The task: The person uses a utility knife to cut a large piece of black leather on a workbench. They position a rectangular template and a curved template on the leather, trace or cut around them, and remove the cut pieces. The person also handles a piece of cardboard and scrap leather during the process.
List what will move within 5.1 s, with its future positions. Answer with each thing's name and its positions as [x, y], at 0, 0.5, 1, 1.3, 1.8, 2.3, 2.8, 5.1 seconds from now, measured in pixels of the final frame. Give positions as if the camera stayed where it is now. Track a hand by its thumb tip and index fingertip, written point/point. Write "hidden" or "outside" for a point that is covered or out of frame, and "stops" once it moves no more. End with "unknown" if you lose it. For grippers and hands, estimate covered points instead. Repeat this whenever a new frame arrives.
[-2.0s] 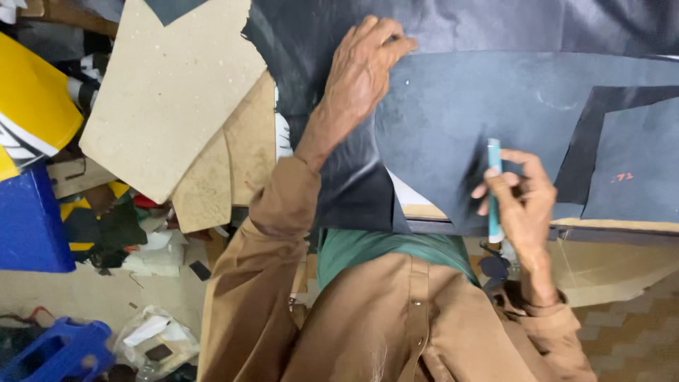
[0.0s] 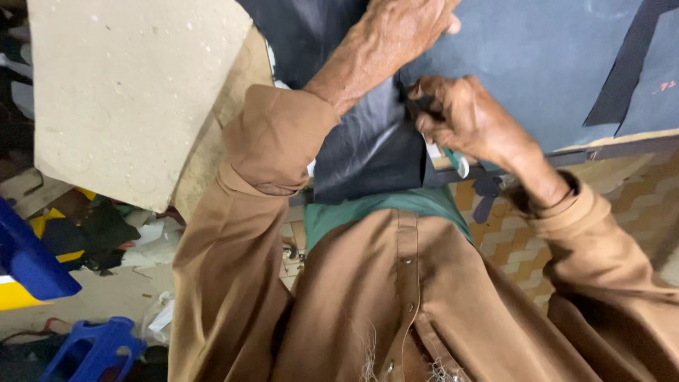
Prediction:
teal utility knife: [446, 149] [426, 128] [459, 139] [640, 107] outside outside outside outside
small blue-gray leather panel marked 72: [649, 80] [649, 80] [649, 80] [649, 80] [649, 80] [644, 33] outside hidden
right hand: [425, 117]/[417, 96] [423, 135]/[418, 122] [470, 147]/[467, 124] [606, 107]/[658, 93] outside outside outside outside

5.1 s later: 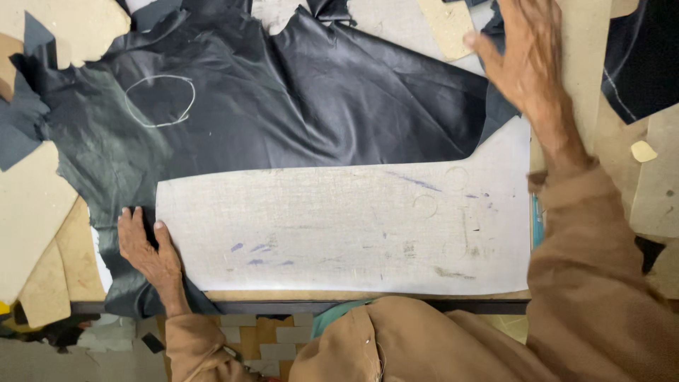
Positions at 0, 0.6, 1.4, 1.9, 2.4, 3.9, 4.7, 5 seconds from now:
large black leather hide: [276, 101] [287, 89] [295, 87] [265, 91] [229, 145] [266, 204] [194, 216] [194, 216]
left hand: [161, 224]/[139, 210] [240, 191]/[209, 168] [320, 158]/[302, 129] [225, 123]/[243, 112] [35, 211]/[28, 201] [258, 185]/[234, 156] [301, 199]/[276, 165] [110, 195]/[103, 183]
right hand: [469, 41]/outside [529, 114]/[542, 104] unknown

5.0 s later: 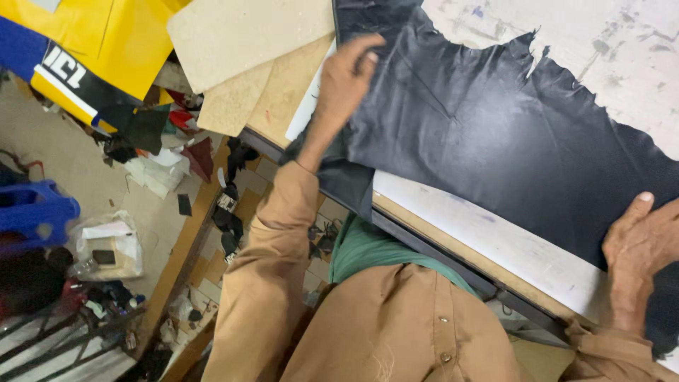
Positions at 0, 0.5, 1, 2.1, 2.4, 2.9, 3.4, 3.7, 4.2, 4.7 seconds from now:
tapered rectangular blue-gray leather template: hidden hidden outside [531, 172] [559, 187] [559, 180] [568, 186] [568, 186] [563, 201] [543, 189]
right hand: [626, 190]/outside [437, 138]/[477, 111] [433, 134]/[473, 104] [646, 256]/outside [628, 257]/[643, 249] [601, 261]/[620, 249] [616, 275]/[641, 262] [617, 280]/[644, 268] [623, 293]/[639, 286] [614, 283]/[646, 285]

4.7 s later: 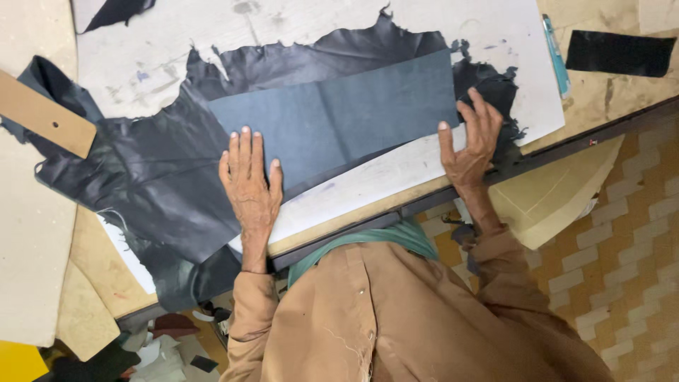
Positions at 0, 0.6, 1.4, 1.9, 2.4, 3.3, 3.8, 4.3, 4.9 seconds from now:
teal utility knife: [556, 55] [556, 55] [556, 55] [556, 55] [556, 55] [580, 37] [459, 59] [454, 70] [538, 158]
large black leather hide: [196, 164] [196, 164] [196, 164] [211, 146] [195, 157] [184, 175] stops
tapered rectangular blue-gray leather template: [339, 119] [332, 112] [327, 125] [330, 116] stops
left hand: [275, 161]/[257, 135] [256, 159]/[238, 135] [258, 164]/[235, 139] [255, 163]/[233, 139] [277, 166]/[256, 137] [420, 106]/[419, 79] [436, 128]/[429, 68] [428, 133]/[433, 69] [423, 130]/[429, 64]
right hand: [445, 124]/[460, 104] [431, 120]/[449, 102] [416, 140]/[416, 128] [492, 108]/[494, 102] [479, 89]/[495, 97] [575, 49]/[572, 50] [448, 78]/[452, 63] [441, 83]/[443, 68] [501, 167]/[518, 151]

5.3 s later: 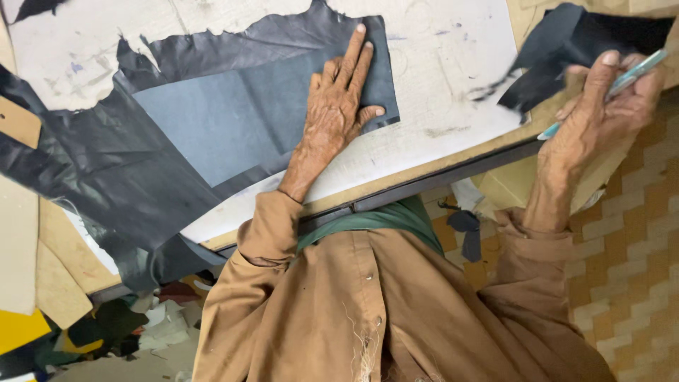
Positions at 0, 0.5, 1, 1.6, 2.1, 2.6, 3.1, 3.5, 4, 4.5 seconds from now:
teal utility knife: [605, 93] [311, 178] [348, 77] [253, 53] [132, 75] [183, 67] [232, 58] [243, 60] [306, 48] outside
small ragged black leather scrap: [552, 58] [100, 276] stops
long ragged black leather strip: hidden hidden hidden hidden hidden hidden hidden [180, 32] [180, 32] [250, 30]
left hand: [386, 116]/[366, 48] [388, 151]/[386, 124] [262, 122]/[244, 100] [239, 124]/[200, 106] [241, 127]/[201, 107] [247, 130]/[209, 106] [191, 65]/[159, 36] [195, 46]/[181, 43] [189, 49]/[179, 47] [184, 44]/[171, 40]
right hand: [597, 66]/[600, 69] [316, 182]/[305, 158] [352, 92]/[355, 58] [296, 54]/[283, 37] [174, 87]/[148, 82] [201, 82]/[181, 77] [241, 70]/[223, 65] [229, 74]/[226, 70] [278, 64]/[283, 63] [480, 9]/[467, 16]

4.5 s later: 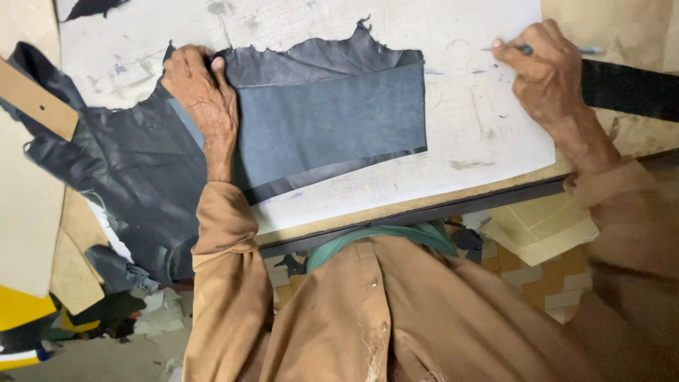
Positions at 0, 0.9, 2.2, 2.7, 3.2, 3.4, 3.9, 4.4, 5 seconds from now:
teal utility knife: [546, 50] [363, 168] [218, 138] [255, 191] [337, 212] [417, 165] [444, 53] [433, 54] [457, 15]
long ragged black leather strip: [297, 62] [114, 111] [123, 90] [123, 90] [123, 90] [123, 90] [123, 90] [123, 90] hidden
left hand: [222, 56]/[210, 51] [129, 88]/[95, 71] [205, 105]/[213, 93] unknown
right hand: [511, 50]/[498, 55] [352, 156]/[356, 143] [205, 122]/[200, 110] [254, 199]/[247, 183] [335, 217]/[334, 200] [412, 158]/[413, 148] [424, 68]/[428, 52] [419, 64]/[419, 56] [442, 12]/[438, 4]

